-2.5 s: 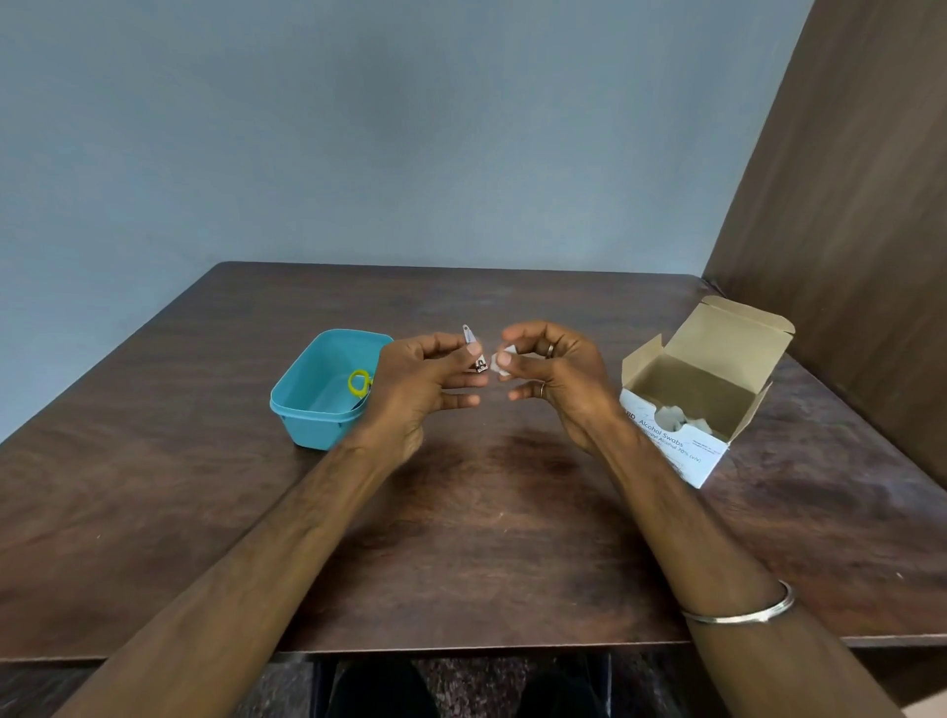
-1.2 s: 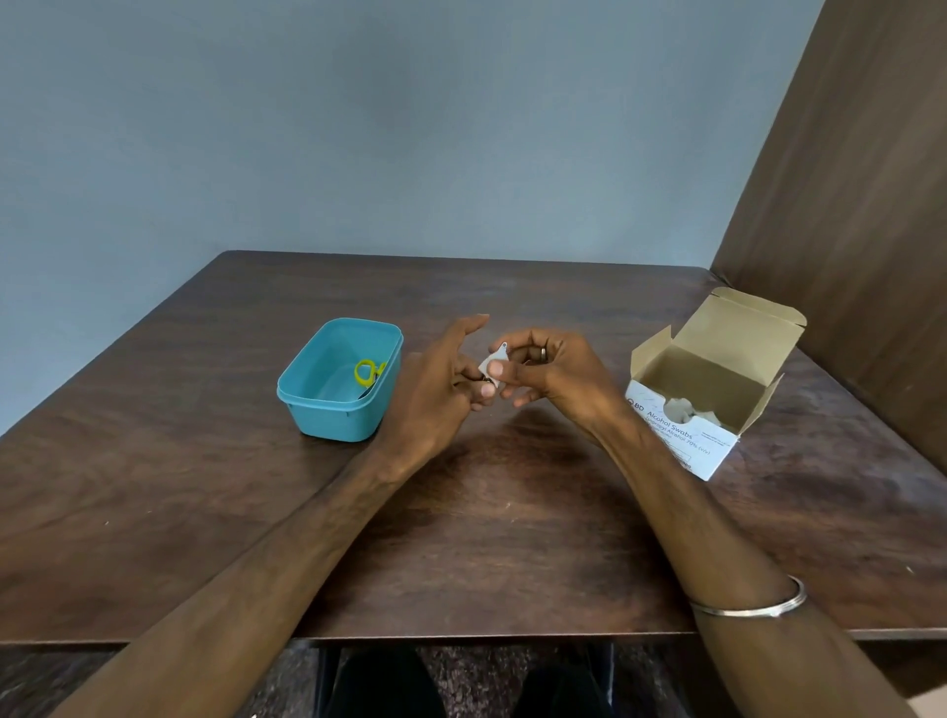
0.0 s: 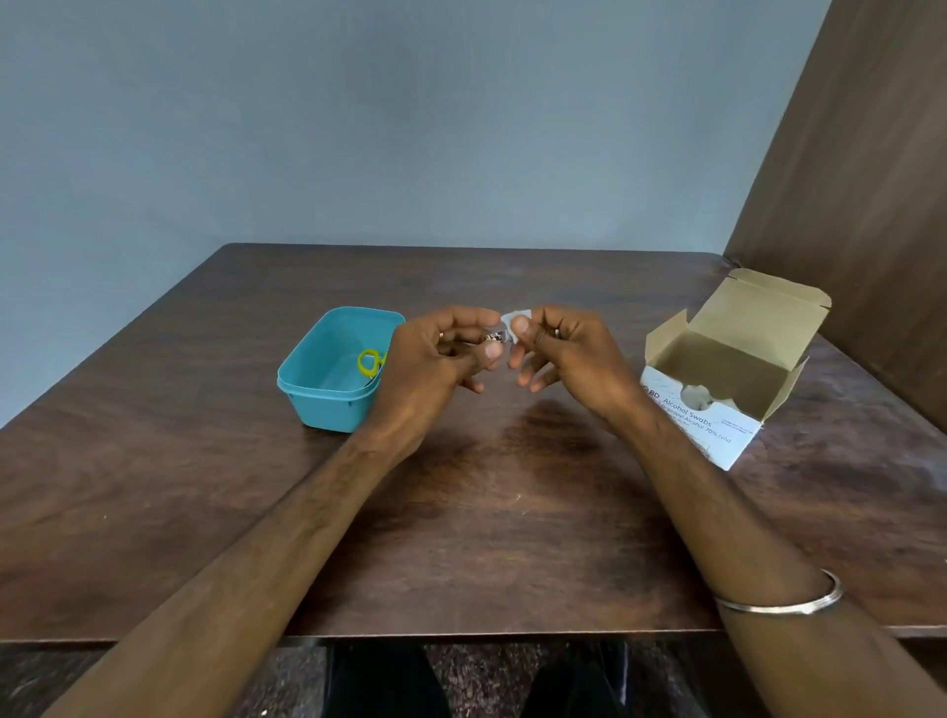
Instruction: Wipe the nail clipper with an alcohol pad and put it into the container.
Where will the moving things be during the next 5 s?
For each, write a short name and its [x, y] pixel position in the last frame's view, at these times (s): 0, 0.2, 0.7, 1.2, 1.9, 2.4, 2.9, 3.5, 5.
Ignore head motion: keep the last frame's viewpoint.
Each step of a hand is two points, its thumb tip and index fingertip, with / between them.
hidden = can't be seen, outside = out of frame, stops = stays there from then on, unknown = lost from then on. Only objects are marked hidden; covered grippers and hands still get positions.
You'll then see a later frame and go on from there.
white alcohol pad: [515, 323] [512, 321] [496, 344] [514, 326] [511, 330] [520, 324] [518, 324] [515, 326] [506, 339]
left hand: [497, 345]/[494, 315] [501, 344]/[495, 316] [477, 317]/[484, 316] [496, 331]/[481, 319] [502, 335]/[503, 328] [502, 348]/[509, 342] [500, 350]/[507, 343] [498, 352]/[505, 340] [489, 330]/[502, 317]
right hand: [516, 317]/[503, 328] [514, 312]/[501, 334] [492, 337]/[486, 349] [511, 318]/[503, 326] [503, 335]/[515, 332] [514, 325]/[510, 325] [511, 327]/[511, 323] [512, 325]/[511, 322] [501, 336]/[496, 331]

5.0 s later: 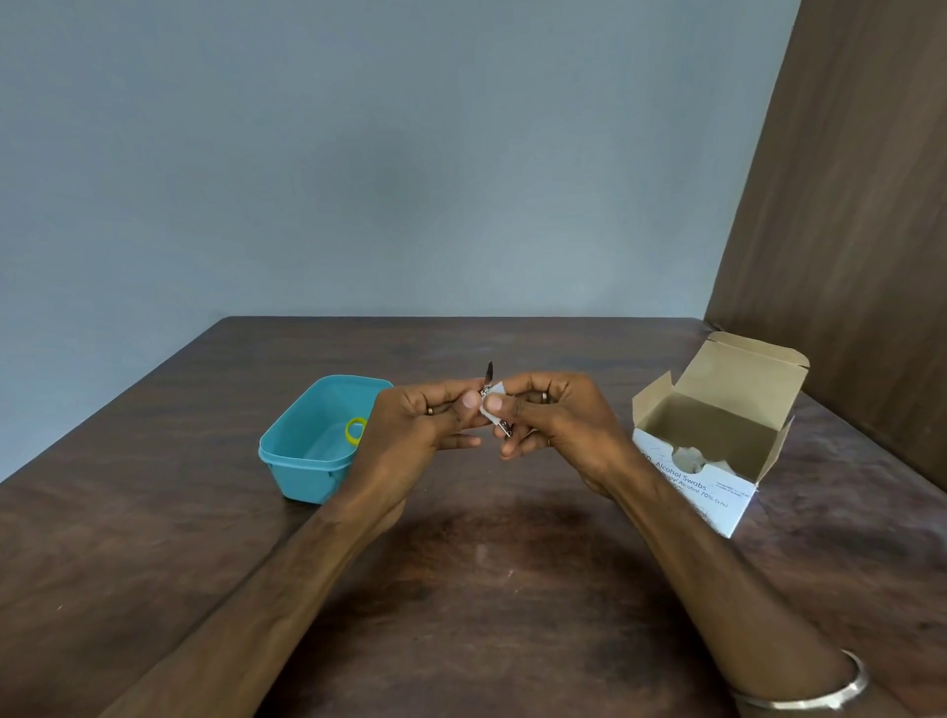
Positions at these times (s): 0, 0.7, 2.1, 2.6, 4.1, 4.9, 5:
white alcohol pad: [493, 404] [490, 425] [487, 406] [485, 406] [492, 404] [485, 405] [484, 410]
left hand: [476, 395]/[488, 382] [467, 390]/[481, 378] [464, 410]/[486, 380] [481, 417]/[488, 381] [479, 395]/[493, 391] [487, 416]/[504, 389] [488, 412]/[502, 385]
right hand: [488, 400]/[483, 396] [481, 424]/[475, 396] [486, 397]/[472, 397] [487, 400]/[478, 395] [485, 391]/[488, 387] [484, 401]/[487, 399] [483, 405]/[488, 400]

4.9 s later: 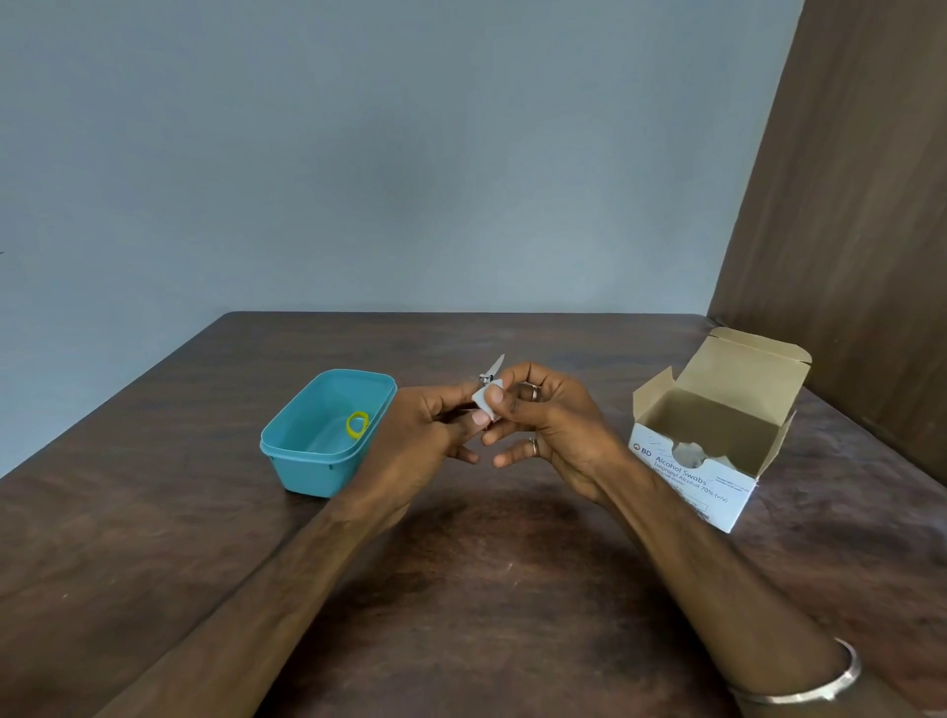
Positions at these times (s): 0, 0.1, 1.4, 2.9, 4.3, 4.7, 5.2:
white alcohol pad: [485, 400] [484, 404] [506, 383] [492, 395] [497, 393] [489, 398] [494, 393]
left hand: [487, 410]/[504, 383] [488, 407]/[502, 379] [474, 396]/[483, 390] [471, 407]/[477, 381] [487, 418]/[480, 377] [481, 414]/[468, 369] [472, 408]/[468, 372]
right hand: [484, 395]/[487, 393] [483, 400]/[488, 395] [501, 386]/[501, 374] [486, 395]/[489, 385] [487, 399]/[500, 349] [484, 403]/[503, 352] [495, 387]/[494, 376]

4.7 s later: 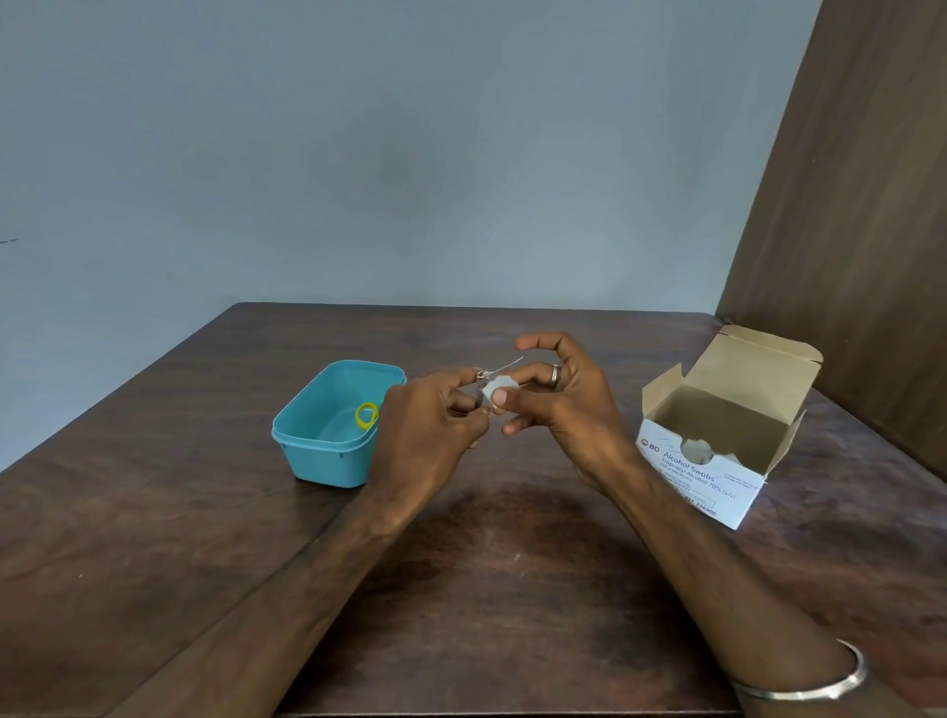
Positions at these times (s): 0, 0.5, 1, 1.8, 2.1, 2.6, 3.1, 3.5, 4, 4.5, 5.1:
white alcohol pad: [499, 391] [504, 386] [505, 387] [497, 395] [499, 394] [503, 387] [491, 396] [490, 399] [498, 411] [514, 400] [501, 388]
left hand: [491, 406]/[479, 362] [482, 400]/[478, 364] [486, 406]/[486, 368] [494, 406]/[493, 370] [496, 409]/[497, 372] [490, 400]/[488, 366] [498, 411]/[496, 371] [497, 416]/[493, 366] [487, 374]/[487, 352] [484, 384]/[481, 358] [479, 399]/[485, 379]
right hand: [494, 396]/[514, 345] [505, 380]/[505, 368] [504, 380]/[504, 369] [493, 392]/[497, 367] [496, 389]/[499, 364] [501, 383]/[504, 366] [492, 388]/[486, 390] [490, 390]/[481, 392] [491, 410]/[479, 398] [507, 398]/[507, 368] [494, 384]/[502, 362]

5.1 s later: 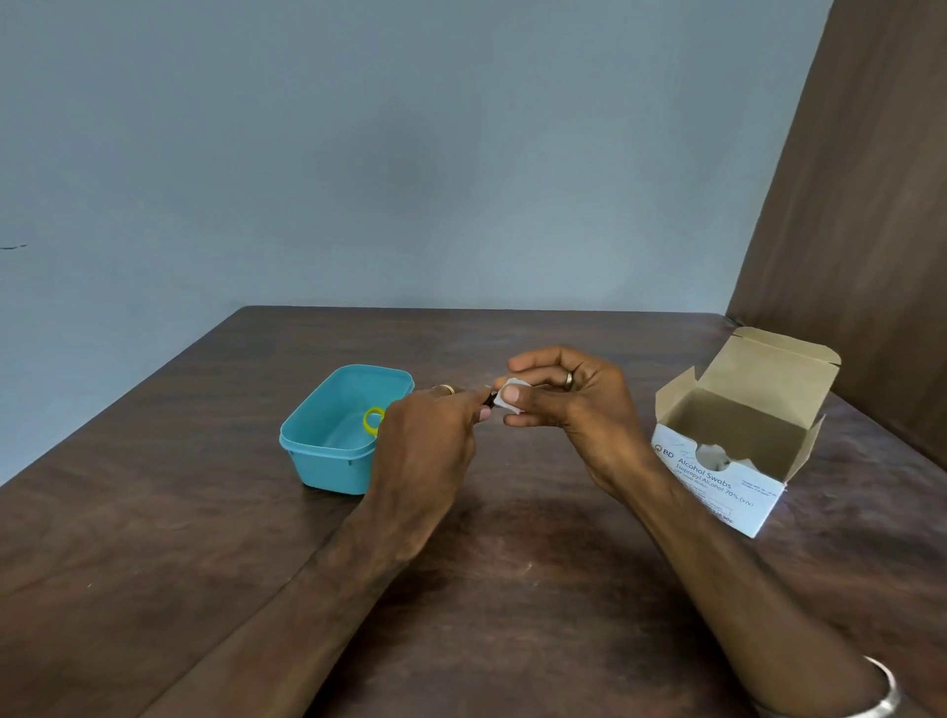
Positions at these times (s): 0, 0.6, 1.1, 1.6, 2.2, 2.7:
small metal nail clipper: [490, 398] [472, 368] [362, 433] hidden hidden hidden
white alcohol pad: [511, 394] [516, 400] [517, 409] [515, 416] [708, 427] outside
left hand: [488, 405]/[494, 383] [476, 370]/[467, 347] [369, 411]/[361, 405] [367, 394]/[368, 397] [665, 435]/[649, 431] outside
right hand: [504, 390]/[511, 367] [510, 392]/[515, 375] [509, 405]/[508, 391] [510, 414]/[506, 403] [696, 432]/[695, 418] outside

